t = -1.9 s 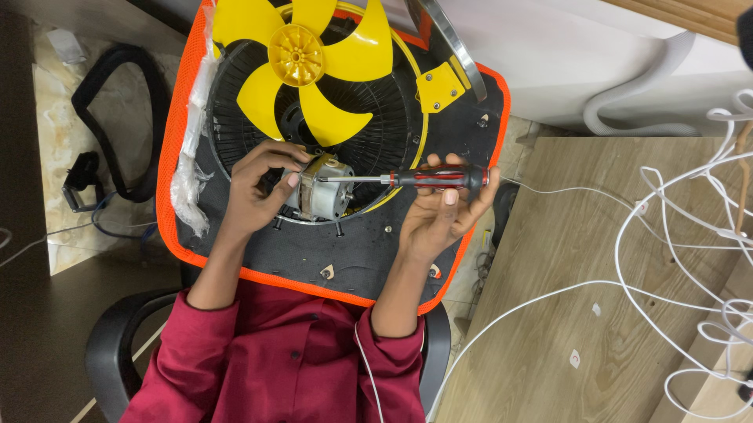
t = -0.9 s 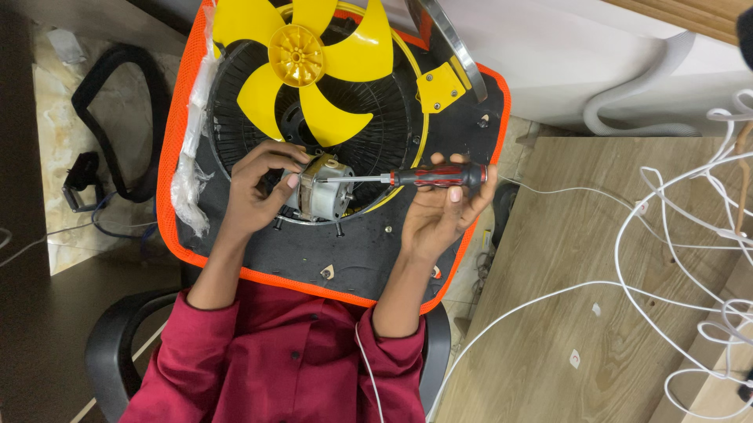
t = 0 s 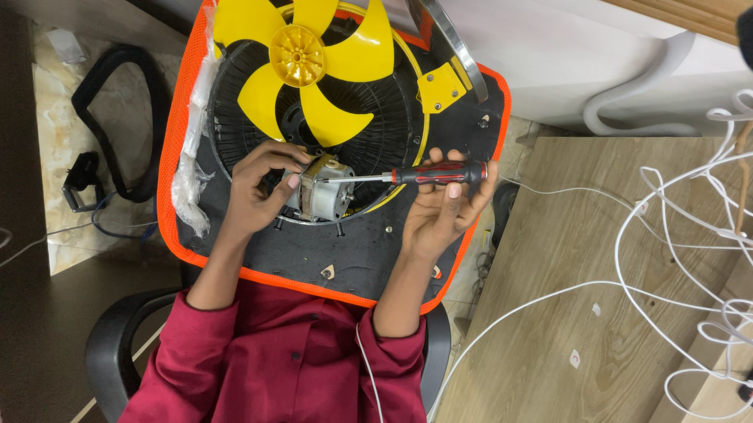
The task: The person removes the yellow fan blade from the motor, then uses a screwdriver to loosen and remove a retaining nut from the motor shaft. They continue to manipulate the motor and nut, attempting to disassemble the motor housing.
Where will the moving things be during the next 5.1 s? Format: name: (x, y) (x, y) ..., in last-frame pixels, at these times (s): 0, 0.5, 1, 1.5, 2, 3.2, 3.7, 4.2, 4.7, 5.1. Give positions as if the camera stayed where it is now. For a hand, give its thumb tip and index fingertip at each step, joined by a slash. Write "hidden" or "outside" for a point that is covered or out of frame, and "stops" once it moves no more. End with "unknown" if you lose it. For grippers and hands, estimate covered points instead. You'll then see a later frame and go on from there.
right hand: (454, 186)/(493, 162) (451, 183)/(489, 161) (449, 184)/(490, 162) (456, 181)/(494, 161) (454, 198)/(494, 176) (444, 184)/(491, 170) (445, 177)/(492, 157) stops

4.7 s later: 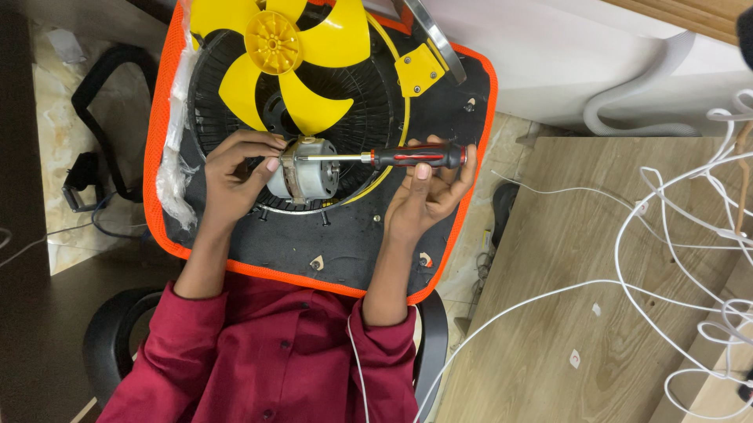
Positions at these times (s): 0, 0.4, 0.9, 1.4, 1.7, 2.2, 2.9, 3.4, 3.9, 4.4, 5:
red and black screwdriver: (395, 156) (394, 158) (398, 161) (400, 170) (407, 173) (406, 182) (409, 177) (400, 164) (398, 156) (400, 165) (402, 172)
left hand: (278, 158)/(278, 154) (278, 159)/(277, 155) (281, 162)/(280, 156) (284, 166)/(283, 160) (288, 170)/(286, 162) (286, 173)/(286, 166) (288, 173)/(288, 165) (279, 161)/(279, 155) (282, 158)/(280, 150) (282, 166)/(282, 158) (281, 168)/(281, 161)
right hand: (423, 166)/(471, 147) (424, 169)/(472, 147) (430, 172)/(473, 154) (431, 187)/(479, 168) (435, 185)/(484, 169) (435, 193)/(486, 180) (434, 189)/(484, 175) (427, 173)/(478, 158) (424, 163)/(473, 147) (427, 174)/(474, 156) (426, 187)/(478, 173)

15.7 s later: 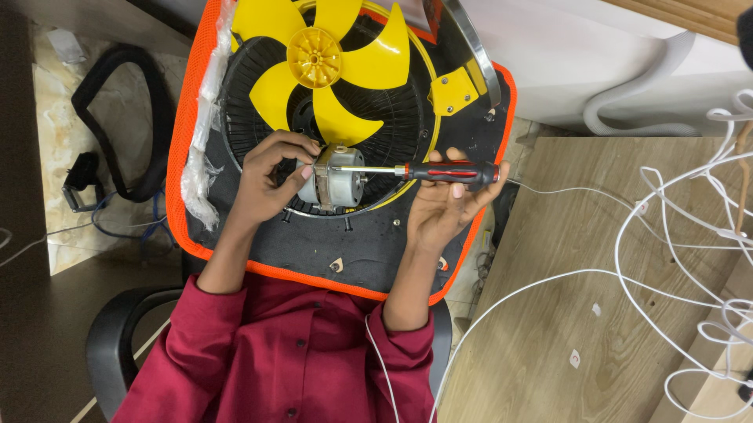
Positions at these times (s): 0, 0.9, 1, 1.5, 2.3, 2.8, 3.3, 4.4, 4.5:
right hand: (454, 184)/(504, 165) (455, 189)/(508, 173) (457, 188)/(506, 173) (457, 185)/(506, 168) (460, 186)/(504, 165) (446, 178)/(503, 166) (439, 185)/(501, 167) (434, 181)/(497, 164) (432, 177)/(502, 163)

